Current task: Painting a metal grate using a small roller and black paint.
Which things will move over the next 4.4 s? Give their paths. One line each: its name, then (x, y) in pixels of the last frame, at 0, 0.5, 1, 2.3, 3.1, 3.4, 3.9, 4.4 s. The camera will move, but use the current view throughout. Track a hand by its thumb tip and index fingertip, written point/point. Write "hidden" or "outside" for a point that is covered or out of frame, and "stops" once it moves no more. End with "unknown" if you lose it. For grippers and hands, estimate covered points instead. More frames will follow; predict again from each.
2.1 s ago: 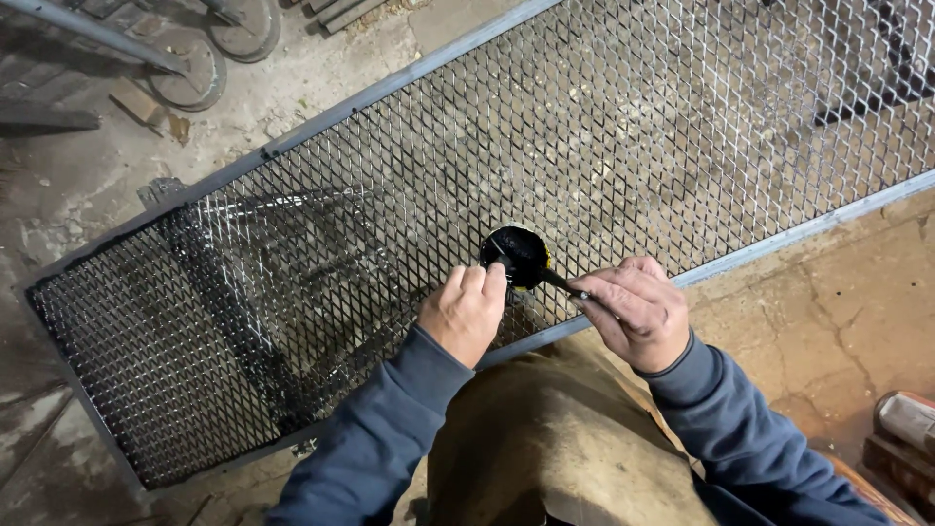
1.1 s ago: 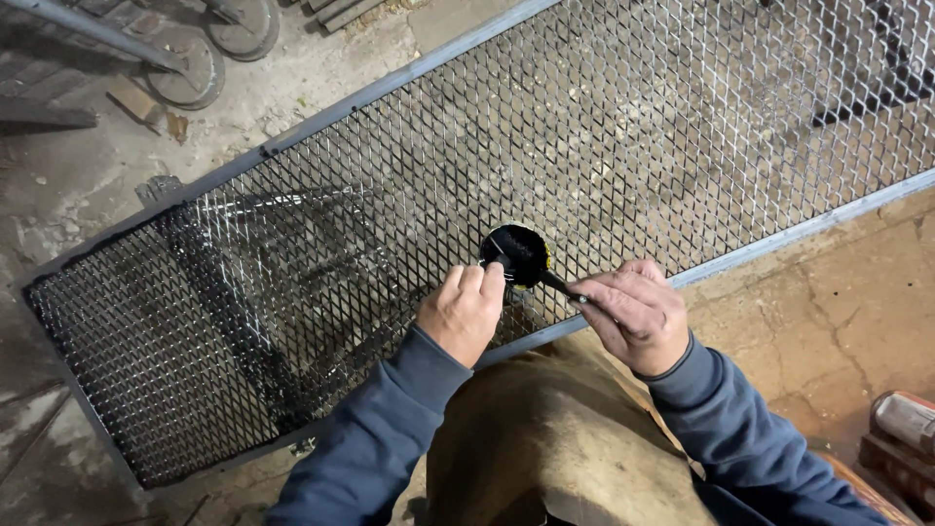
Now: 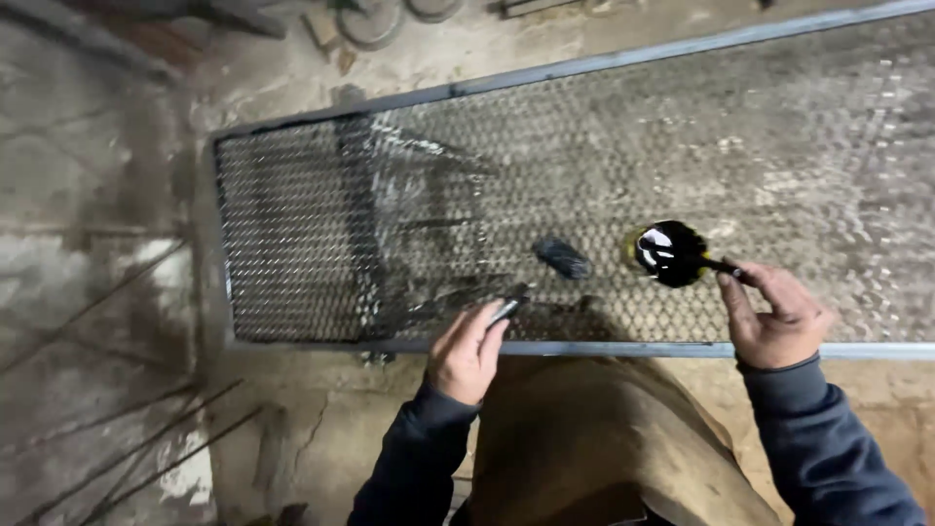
small paint roller: (535, 279) (410, 275) (431, 294) (398, 132) (405, 110) (400, 140) (391, 144) (407, 244)
black-handled paintbrush: (709, 263) (748, 248) (772, 259) (773, 250) stops
left hand: (501, 322)/(495, 301) (409, 308)/(400, 296) (442, 339)/(429, 321) (409, 172)/(397, 152) (404, 144)/(396, 127) (403, 170)/(396, 155) (395, 177)/(386, 163) (414, 286)/(405, 267)
right hand: (729, 271)/(737, 268) (744, 265)/(759, 251) (775, 271)/(837, 221) (727, 362)/(725, 368) (690, 392)/(700, 393) (690, 385)/(700, 385) stops

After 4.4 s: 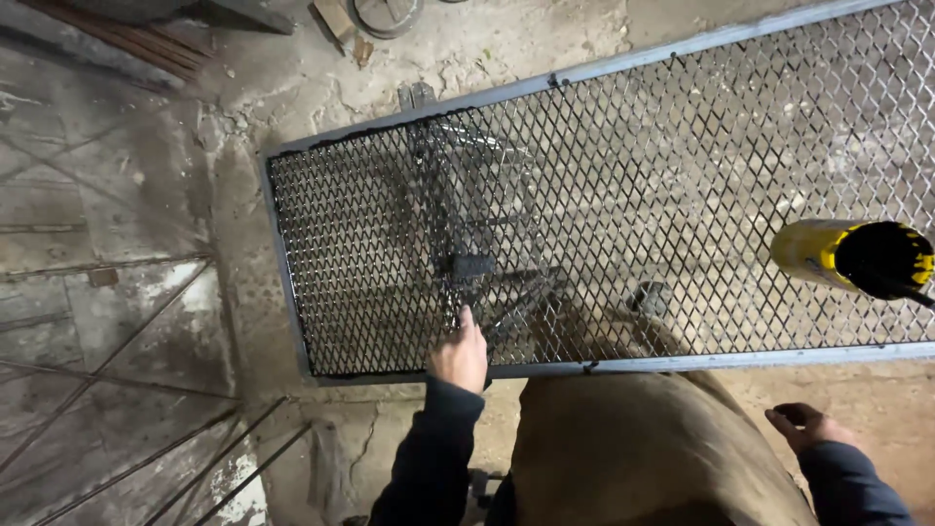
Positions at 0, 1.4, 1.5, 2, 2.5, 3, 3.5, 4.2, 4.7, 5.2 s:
small paint roller: (466, 282) (485, 364) (483, 334) (484, 350) (512, 344) (540, 336) (563, 342) (511, 305) (490, 251) (496, 279)
left hand: (476, 327)/(464, 306) (497, 410)/(482, 386) (495, 378)/(481, 352) (426, 378)/(460, 358) (450, 368)/(486, 353) (483, 363)/(518, 347) (500, 366)/(542, 349) (514, 353)/(500, 322) (495, 305)/(485, 277) (506, 325)/(490, 296)
right hand: (766, 413)/(775, 409) (768, 410)/(777, 403) (773, 413)/(783, 404) (756, 463)/(765, 457) (739, 476)/(749, 474) (742, 475)/(749, 473) (744, 474)/(752, 470) (769, 437)/(778, 428) (772, 415)/(779, 410) (770, 432)/(778, 425)

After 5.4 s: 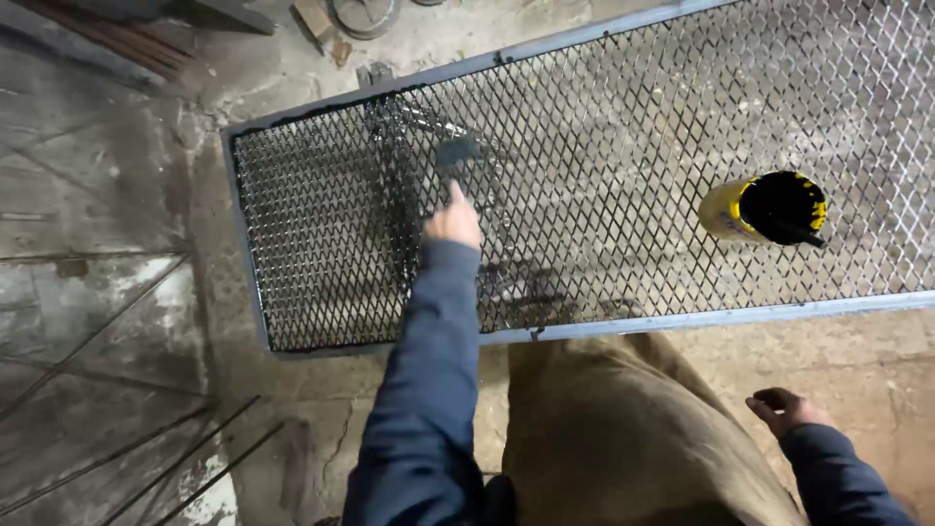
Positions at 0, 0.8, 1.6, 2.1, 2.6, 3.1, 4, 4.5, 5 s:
small paint roller: (454, 167) (435, 104) (434, 109) (443, 176) (479, 280) (463, 109) (477, 87) (445, 98) (442, 111)
left hand: (462, 204)/(446, 182) (442, 140)/(430, 121) (435, 149)/(430, 128) (452, 218)/(439, 194) (485, 325)/(471, 297) (418, 133)/(416, 124) (423, 88)/(447, 81) (389, 108)/(411, 94) (403, 110)/(400, 116)
right hand: (747, 402)/(755, 397) (736, 393)/(745, 390) (742, 393)/(752, 390) (735, 400)/(745, 397) (740, 392)/(750, 387) (749, 423)/(758, 422) (757, 426)/(765, 425) (763, 426)/(771, 426) (757, 421)/(764, 421)

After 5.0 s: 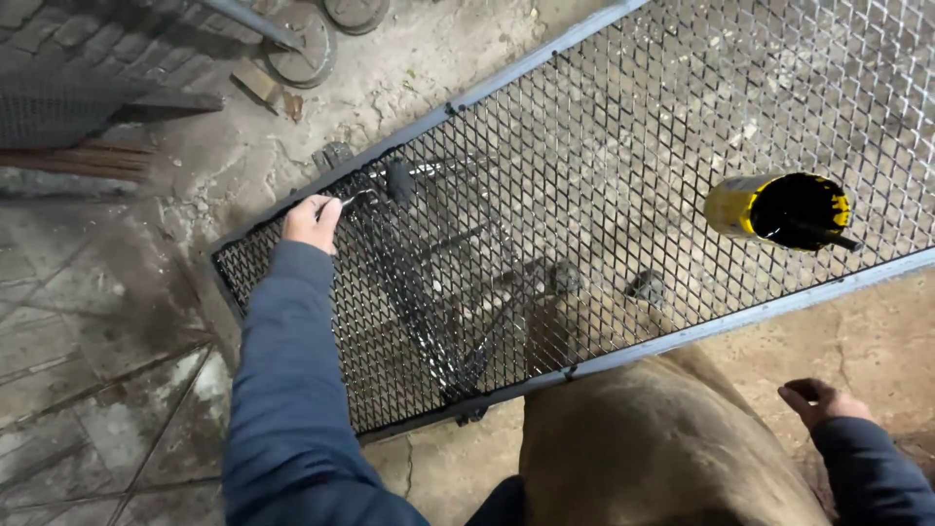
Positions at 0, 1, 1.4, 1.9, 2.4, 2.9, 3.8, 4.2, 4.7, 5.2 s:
small paint roller: (377, 187) (416, 143) (447, 125) (430, 160) (426, 142) (445, 213) (454, 223) (513, 351) (488, 364) (439, 280)
left hand: (336, 202)/(336, 205) (366, 150)/(364, 157) (400, 130)/(389, 145) (419, 200)/(412, 182) (434, 190)/(416, 166) (461, 257)/(437, 234) (481, 277)/(457, 261) (527, 385)/(501, 364) (508, 406)/(484, 386) (461, 317)/(437, 303)
right hand: (781, 391)/(790, 387) (792, 401)/(802, 396) (785, 401)/(794, 397) (780, 390)/(787, 384) (771, 384)/(779, 379) (773, 390)/(779, 387) (779, 370)/(786, 365) (784, 368)/(792, 362) stops

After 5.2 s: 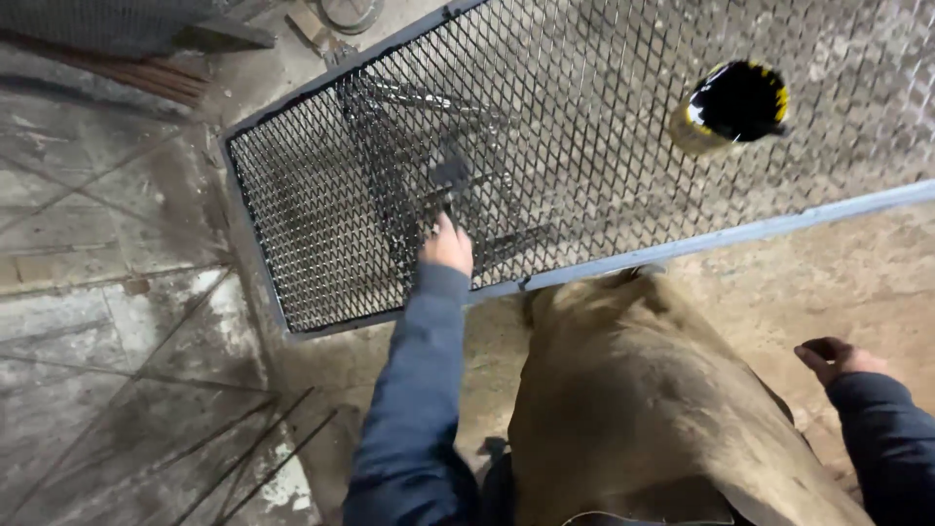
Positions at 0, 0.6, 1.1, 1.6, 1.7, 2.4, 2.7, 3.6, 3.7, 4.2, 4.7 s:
small paint roller: (446, 188) (528, 249) (544, 240) (576, 226) (603, 215) (549, 236) (484, 255) (566, 183) (587, 176) (607, 166) (614, 161)
black-handled paintbrush: (773, 129) (773, 129) (773, 129) (773, 129) (773, 129) (773, 129) (773, 129) (679, 164) (676, 161) (678, 174) (679, 182)
left hand: (460, 229)/(440, 213) (473, 279)/(500, 249) (479, 257)/(517, 234) (520, 249)/(547, 221) (542, 239)/(568, 212) (490, 256)/(517, 233) (444, 293)/(449, 265) (533, 244)/(525, 215) (557, 233)/(546, 212) (593, 208)/(582, 192) (610, 191)/(594, 181)
right hand: (794, 351)/(805, 347) (760, 369)/(770, 368) (758, 396)/(766, 397) (751, 399)/(758, 399) (754, 399)/(762, 400) (789, 332)/(801, 328) (748, 192)/(788, 147) (695, 158)/(691, 137) (705, 157)/(703, 131) (729, 166)/(726, 133) (719, 162)/(719, 132)

